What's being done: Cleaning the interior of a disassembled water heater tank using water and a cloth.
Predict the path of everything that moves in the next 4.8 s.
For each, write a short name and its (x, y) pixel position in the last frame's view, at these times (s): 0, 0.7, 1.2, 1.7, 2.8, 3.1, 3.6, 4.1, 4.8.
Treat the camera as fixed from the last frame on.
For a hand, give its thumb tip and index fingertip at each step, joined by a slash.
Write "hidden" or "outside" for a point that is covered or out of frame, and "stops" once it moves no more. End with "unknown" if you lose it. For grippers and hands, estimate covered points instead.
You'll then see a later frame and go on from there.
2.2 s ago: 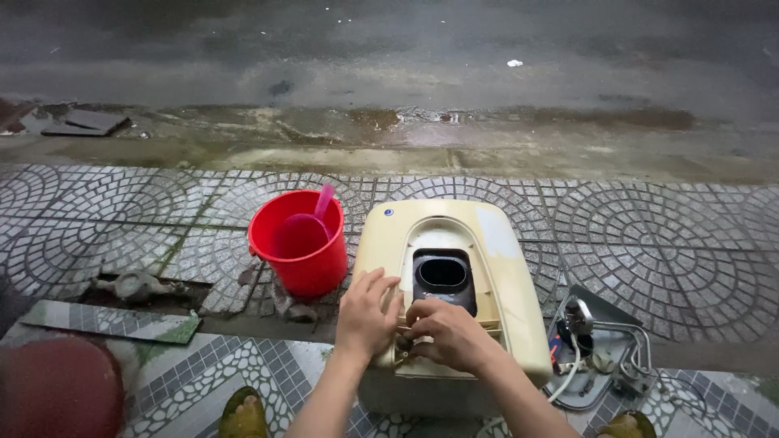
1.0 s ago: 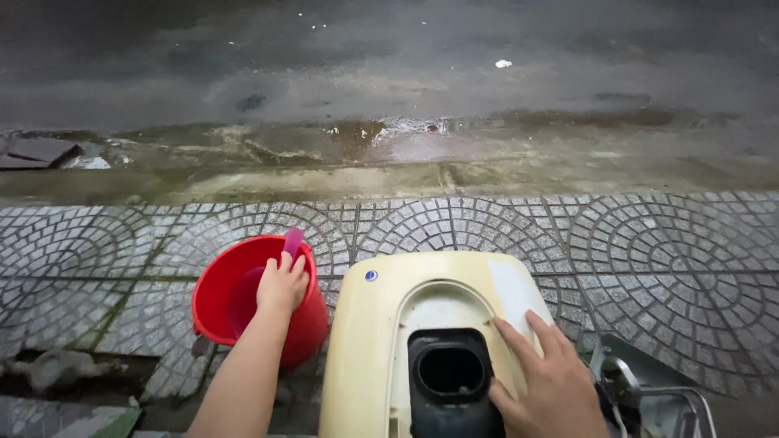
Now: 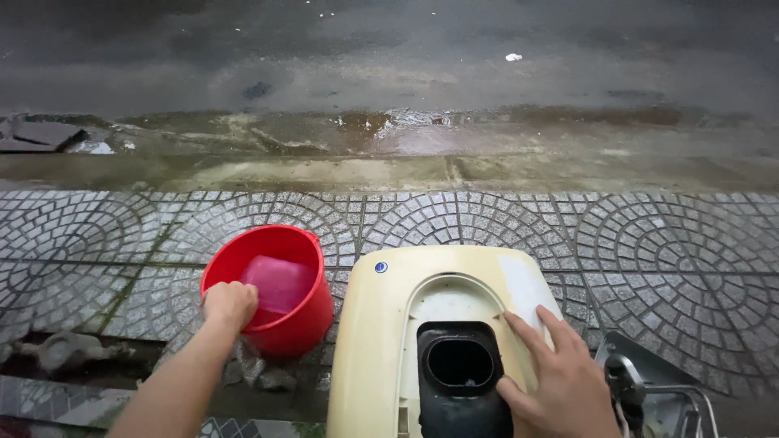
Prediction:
pink plastic water scoop: (276, 286) (266, 275) (257, 243) (373, 296) (386, 268) (432, 320) (285, 222) (251, 253) (274, 270)
left hand: (239, 296)/(242, 295) (239, 295)/(242, 308) (213, 281)/(230, 295) (333, 331)/(326, 352) (358, 325)/(341, 345) (382, 369)/(359, 358) (285, 322)/(273, 300) (230, 295)/(235, 288) (276, 301)/(265, 286)
right hand: (500, 378)/(507, 313) (497, 368)/(502, 308) (549, 359)/(545, 329) (524, 404)/(537, 331) outside/(541, 340) outside/(537, 326) outside/(541, 334) (554, 417)/(528, 313) (541, 355)/(531, 283)

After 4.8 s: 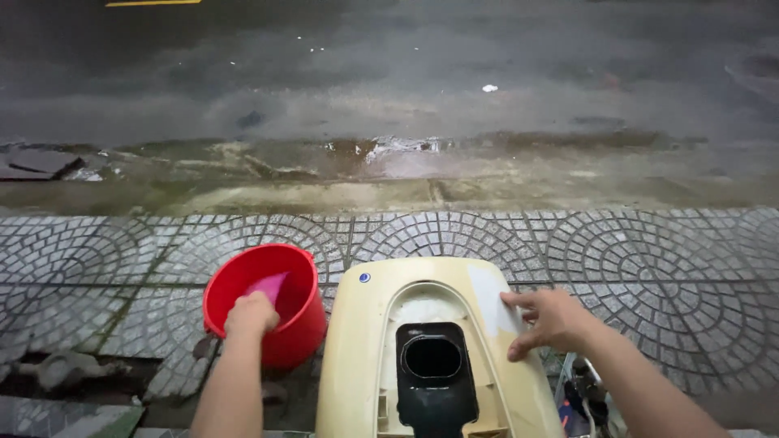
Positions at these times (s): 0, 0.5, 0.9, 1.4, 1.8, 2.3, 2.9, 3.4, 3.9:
pink plastic water scoop: (267, 290) (265, 289) (272, 248) (361, 279) (395, 291) (396, 260) (287, 269) (266, 271) (269, 271)
left hand: (268, 319)/(257, 306) (228, 304)/(223, 312) (221, 256)/(226, 267) (310, 313)/(304, 290) (353, 348)/(353, 330) (339, 331)/(344, 308) (258, 318)/(258, 290) (238, 309)/(236, 287) (246, 314)/(244, 290)
right hand: (508, 360)/(501, 296) (517, 337)/(514, 298) (585, 289)/(570, 262) (564, 335)/(554, 310) (544, 344)/(542, 320) (526, 357)/(520, 322) (525, 361)/(515, 317) (527, 363)/(515, 321) (525, 368)/(513, 323)

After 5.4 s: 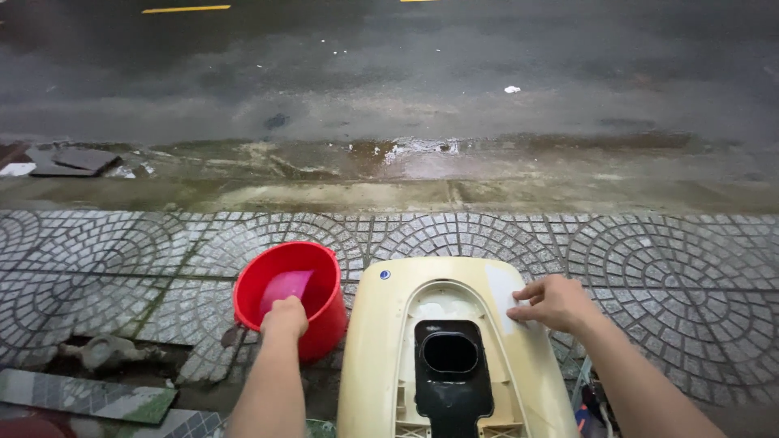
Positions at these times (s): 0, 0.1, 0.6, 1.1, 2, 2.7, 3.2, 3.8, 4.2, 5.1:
pink plastic water scoop: (285, 291) (279, 291) (283, 277) (347, 263) (418, 236) (271, 253) (273, 292) (272, 291) (278, 301) (282, 323)
left hand: (293, 313)/(292, 308) (296, 310)/(288, 303) (234, 297)/(241, 292) (264, 284)/(283, 264) (352, 303)/(366, 286) (236, 271)/(240, 261) (229, 268)/(220, 270) (217, 269)/(222, 283) (231, 286)/(241, 281) outside
right hand: (509, 316)/(517, 296) (511, 321)/(514, 298) (521, 348)/(510, 295) (540, 382)/(518, 332) (525, 385)/(513, 330) (525, 383)/(512, 331) (518, 359)/(512, 331) (546, 352)/(517, 325) (563, 367)/(514, 334) (549, 352)/(526, 328)

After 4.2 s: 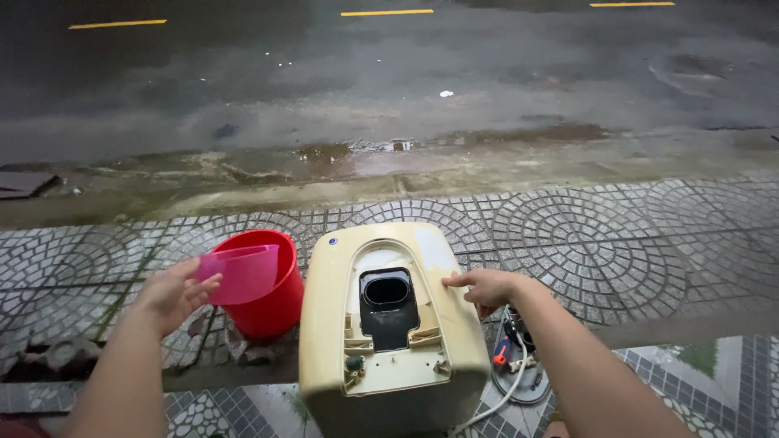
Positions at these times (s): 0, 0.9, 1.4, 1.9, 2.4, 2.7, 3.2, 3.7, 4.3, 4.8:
pink plastic water scoop: (242, 274) (239, 293) stops
stained beige cloth rag: hidden hidden (467, 302) (467, 302) (467, 302) (467, 302) (467, 302) (469, 307) (471, 313) (459, 237)
left hand: (200, 260)/(207, 259) outside (344, 369)/(342, 343) (409, 286)/(402, 278) (402, 284)/(400, 275) (376, 279)/(376, 270) (348, 256)/(343, 250) (344, 245)/(346, 239) (348, 246)/(348, 243) (352, 246)/(357, 231)
right hand: (476, 297)/(442, 281) (470, 292)/(455, 279) (540, 326)/(548, 317) (508, 372)/(516, 364) (502, 362)/(507, 364) (480, 344)/(474, 332) (450, 336)/(448, 325) (445, 317)/(443, 308) (448, 310)/(446, 305) (462, 220)/(463, 208)

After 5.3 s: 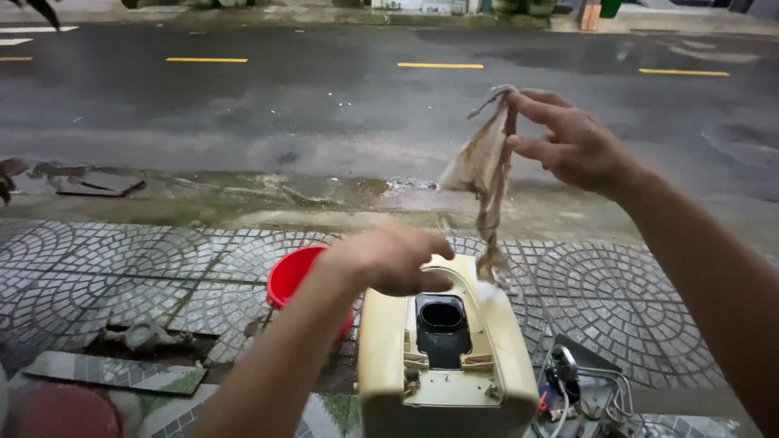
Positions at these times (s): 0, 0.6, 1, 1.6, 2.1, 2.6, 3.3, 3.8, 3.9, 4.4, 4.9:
stained beige cloth rag: (486, 170) (462, 219) (460, 245) (450, 255) (429, 271) (430, 261) (352, 246) (275, 283) (280, 281) (331, 274) (346, 269)
left hand: (457, 276)/(452, 258) (478, 301)/(474, 299) (434, 223)/(447, 223) (431, 278)/(437, 233) (423, 298)/(426, 270) (421, 281)/(421, 236) (359, 266)/(344, 232) (275, 261)/(277, 275) (285, 280)/(283, 291) (328, 289)/(324, 274) (357, 273)/(342, 293)
right hand: (513, 140)/(512, 95) (490, 207)/(486, 133) (474, 269)/(472, 232) (455, 257)/(448, 253) (438, 269)/(428, 242) (437, 276)/(430, 266) (471, 249)/(480, 241) (523, 309)/(529, 307) (525, 306)/(532, 307) (549, 292)/(550, 283) (516, 301)/(524, 311)

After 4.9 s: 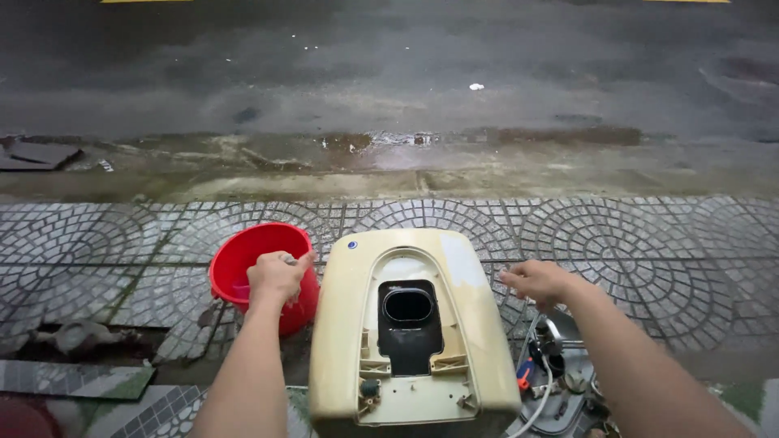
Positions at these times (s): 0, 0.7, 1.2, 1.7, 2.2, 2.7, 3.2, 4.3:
stained beige cloth rag: (286, 260) (292, 269) (284, 253) (273, 251) (283, 261) (308, 249) (407, 332) (425, 344)
left hand: (315, 253)/(298, 277) (298, 241)/(299, 260) (300, 259)/(292, 251) (292, 239)/(292, 262) (277, 240)/(286, 254) (312, 271)/(311, 245) (416, 342)/(415, 315) (430, 343)/(436, 326)

